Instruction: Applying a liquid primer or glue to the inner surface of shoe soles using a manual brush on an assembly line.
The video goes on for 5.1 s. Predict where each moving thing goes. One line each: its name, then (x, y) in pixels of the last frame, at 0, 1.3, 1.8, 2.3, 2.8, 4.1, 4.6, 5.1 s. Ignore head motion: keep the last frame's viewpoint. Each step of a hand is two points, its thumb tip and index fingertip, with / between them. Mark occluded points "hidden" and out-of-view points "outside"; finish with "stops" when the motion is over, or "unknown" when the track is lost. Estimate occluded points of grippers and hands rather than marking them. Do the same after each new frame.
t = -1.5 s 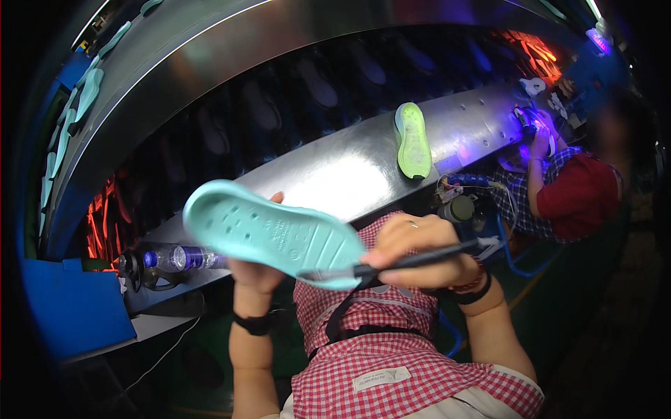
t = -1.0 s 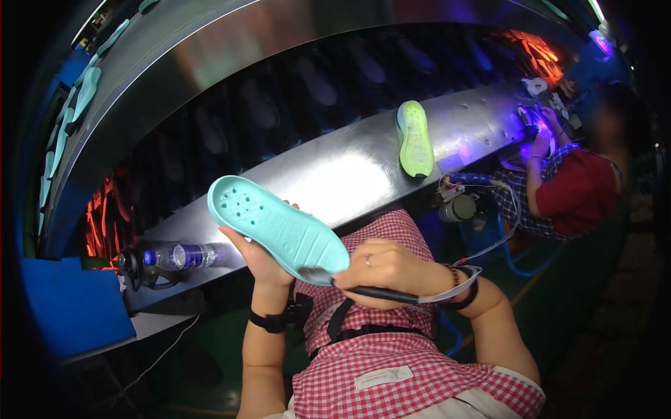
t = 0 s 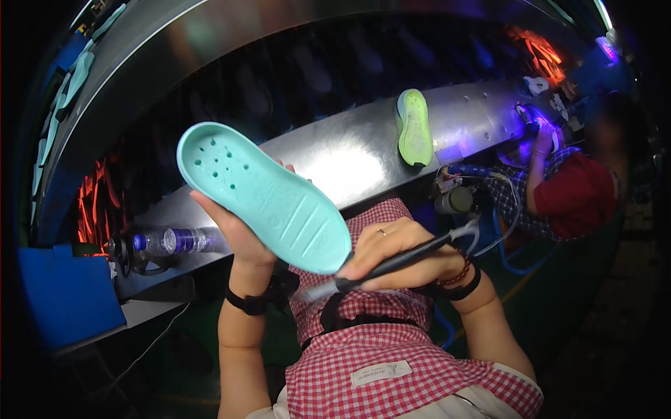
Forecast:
black-handled glue brush: (377, 270) (420, 174) (390, 206) (366, 233) (353, 251) (374, 232) (405, 261) (418, 242)
turquoise shoe sole: (264, 199) (385, 129) (326, 160) (262, 161) (258, 141) (323, 141) (346, 209) (330, 212)
left hand: (192, 194)/(260, 149) (365, 85)/(386, 106) (279, 195)/(332, 166) (220, 205)/(272, 163) (207, 205)/(252, 153) (242, 174)/(290, 155) (297, 203)/(319, 203) (282, 221)/(305, 209)
right hand: (368, 279)/(354, 263) (435, 172)/(419, 162) (394, 210)/(382, 195) (347, 252)/(336, 233) (336, 256)/(324, 236) (359, 253)/(346, 236) (393, 268)/(376, 263) (410, 241)/(389, 239)

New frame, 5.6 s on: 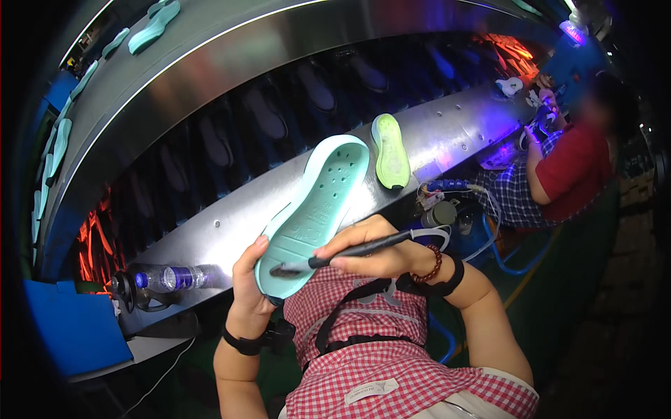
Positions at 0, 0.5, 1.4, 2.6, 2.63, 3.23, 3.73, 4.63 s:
black-handled glue brush: (344, 253) (369, 182) (377, 210) (390, 197) (388, 197) (337, 201) (321, 229) (344, 250)
turquoise shoe sole: (312, 217) (301, 217) (92, 98) (87, 104) stops
turquoise shoe sole: (154, 26) (154, 26) (154, 26) (118, 114) (117, 120) (296, 234) (314, 245) (288, 238)
left hand: (265, 242)/(290, 223) (270, 238)/(293, 220) (62, 132)/(89, 112) (96, 137)/(92, 133) (89, 159)/(89, 152) (240, 230)/(297, 207) (265, 234)/(299, 213) (233, 235)/(281, 205)
right hand: (344, 264)/(326, 252) (359, 183)/(354, 171) (384, 213)/(371, 203) (390, 204)/(384, 188) (388, 205)/(382, 187) (331, 207)/(322, 197) (309, 236)/(302, 220) (330, 268)/(318, 256)

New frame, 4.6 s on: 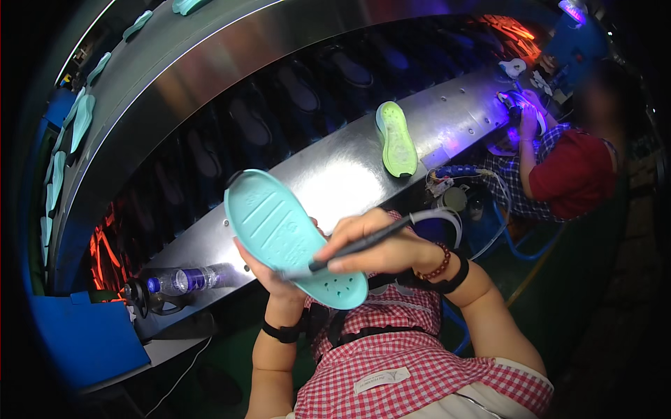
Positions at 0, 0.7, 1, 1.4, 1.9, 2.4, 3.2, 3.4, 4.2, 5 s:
black-handled glue brush: (348, 249) (368, 244) (358, 247) (359, 271) (373, 274) (380, 242) (352, 299) (358, 258) (366, 283) (346, 278)
turquoise shoe sole: (291, 239) (247, 234) (241, 232) (273, 192) (340, 242) (316, 247) (270, 247) (279, 254) (242, 248) (237, 196)
left hand: (235, 240)/(282, 207) (188, 254)/(225, 197) (183, 254)/(223, 194) (235, 251)/(277, 215) (298, 255)/(323, 238) (249, 261)/(285, 249) (216, 249)/(262, 213) (213, 254)/(265, 212) (172, 266)/(214, 203) (208, 252)/(246, 203)
right hand: (335, 269)/(322, 256) (362, 279)/(345, 267) (357, 264)/(341, 253) (353, 287)/(337, 276) (374, 293)/(356, 288) (378, 261)/(364, 252) (346, 299)/(334, 291) (344, 282)/(331, 269) (357, 292)/(342, 281) (340, 288)/(321, 274)

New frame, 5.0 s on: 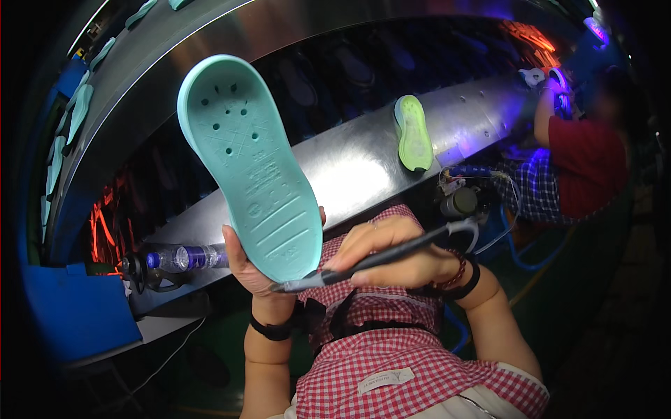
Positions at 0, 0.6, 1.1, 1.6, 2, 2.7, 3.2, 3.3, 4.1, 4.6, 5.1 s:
black-handled glue brush: (362, 265) (378, 266) (398, 276) (399, 238) (369, 194) (397, 193) (400, 180) (395, 183) (400, 179) (412, 167) (347, 194)
turquoise shoe sole: (254, 170) (319, 183) (337, 231) (319, 226) (319, 204) (105, 79) (103, 69) stops
turquoise shoe sole: hidden hidden hidden (174, 1) (174, 1) (174, 1) (174, 1) (169, 5) (149, 12) (164, 100) (299, 219)
left hand: (215, 228)/(261, 178) (259, 206)/(301, 189) (298, 225)/(320, 226) (280, 227)/(303, 224) (283, 213)/(316, 207) (72, 125)/(103, 84) (151, 11)/(152, 14) (166, 15)/(156, 15) (164, 33)/(152, 29) (143, 166)/(146, 140) (244, 212)/(292, 189)
right hand: (354, 275)/(336, 259) (369, 287)/(355, 280) (398, 275)/(372, 286) (399, 252)/(378, 247) (363, 201)/(351, 194) (409, 189)/(394, 180) (406, 179)/(394, 173) (403, 179)/(391, 174) (407, 177)/(397, 171) (412, 172)/(406, 158) (346, 196)/(336, 186)

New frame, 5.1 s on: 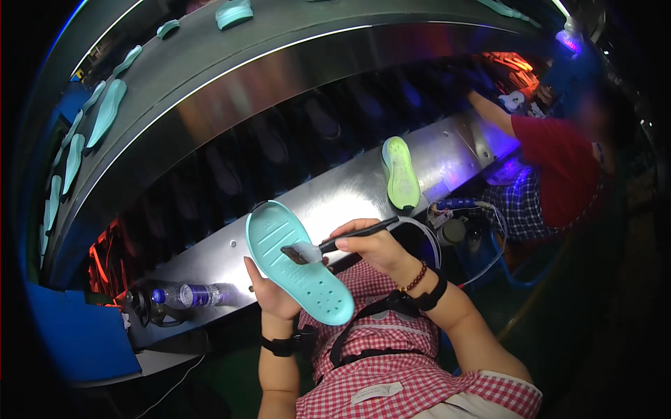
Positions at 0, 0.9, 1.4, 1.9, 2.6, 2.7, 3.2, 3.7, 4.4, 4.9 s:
black-handled glue brush: (342, 240) (347, 238) (358, 290) (360, 286) (346, 274) (362, 291) (374, 293) (382, 263) (345, 294) (363, 311)
turquoise shoe sole: (298, 263) (306, 267) (271, 259) (251, 257) (269, 215) (280, 217) (343, 262) (320, 270) (287, 272) (274, 274)
left hand: (246, 259)/(290, 236) (252, 258)/(290, 233) (225, 269)/(267, 231) (200, 277)/(238, 224) (237, 273)/(274, 232) (243, 268)/(280, 238) (300, 272)/(323, 256) (256, 285)/(291, 269) (233, 269)/(278, 236) (213, 278)/(262, 232)
right hand: (341, 243)/(331, 233) (335, 263)/(325, 249) (347, 299)/(333, 286) (355, 297)/(342, 285) (347, 284)/(334, 273) (356, 304)/(340, 292) (380, 302)/(362, 300) (385, 279)/(369, 275) (339, 300)/(331, 289) (349, 315)/(336, 305)

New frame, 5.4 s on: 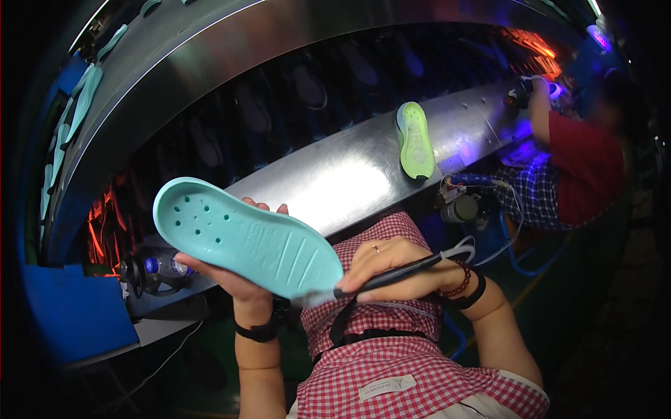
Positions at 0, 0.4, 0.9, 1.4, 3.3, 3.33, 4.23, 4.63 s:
black-handled glue brush: (369, 283) (347, 260) (354, 260) (368, 280) (396, 182) (397, 182) (407, 183) (403, 179)
turquoise shoe sole: (248, 239) (266, 195) (262, 183) (330, 200) (95, 68) (103, 69) stops
turquoise shoe sole: outside outside outside outside outside outside outside (146, 52)
left hand: (174, 263)/(219, 195) (219, 262)/(256, 207) (222, 245)/(260, 199) (263, 227)/(297, 208) (70, 113)/(98, 90) (70, 115)/(98, 95) (162, 35)/(150, 30) (116, 130)/(130, 113)
right hand: (364, 293)/(348, 282) (347, 270)/(333, 256) (345, 284)/(330, 269) (368, 300)/(351, 295) (409, 181)/(394, 170) (407, 182)/(391, 171) (411, 185)/(402, 177) (401, 187)/(398, 171)

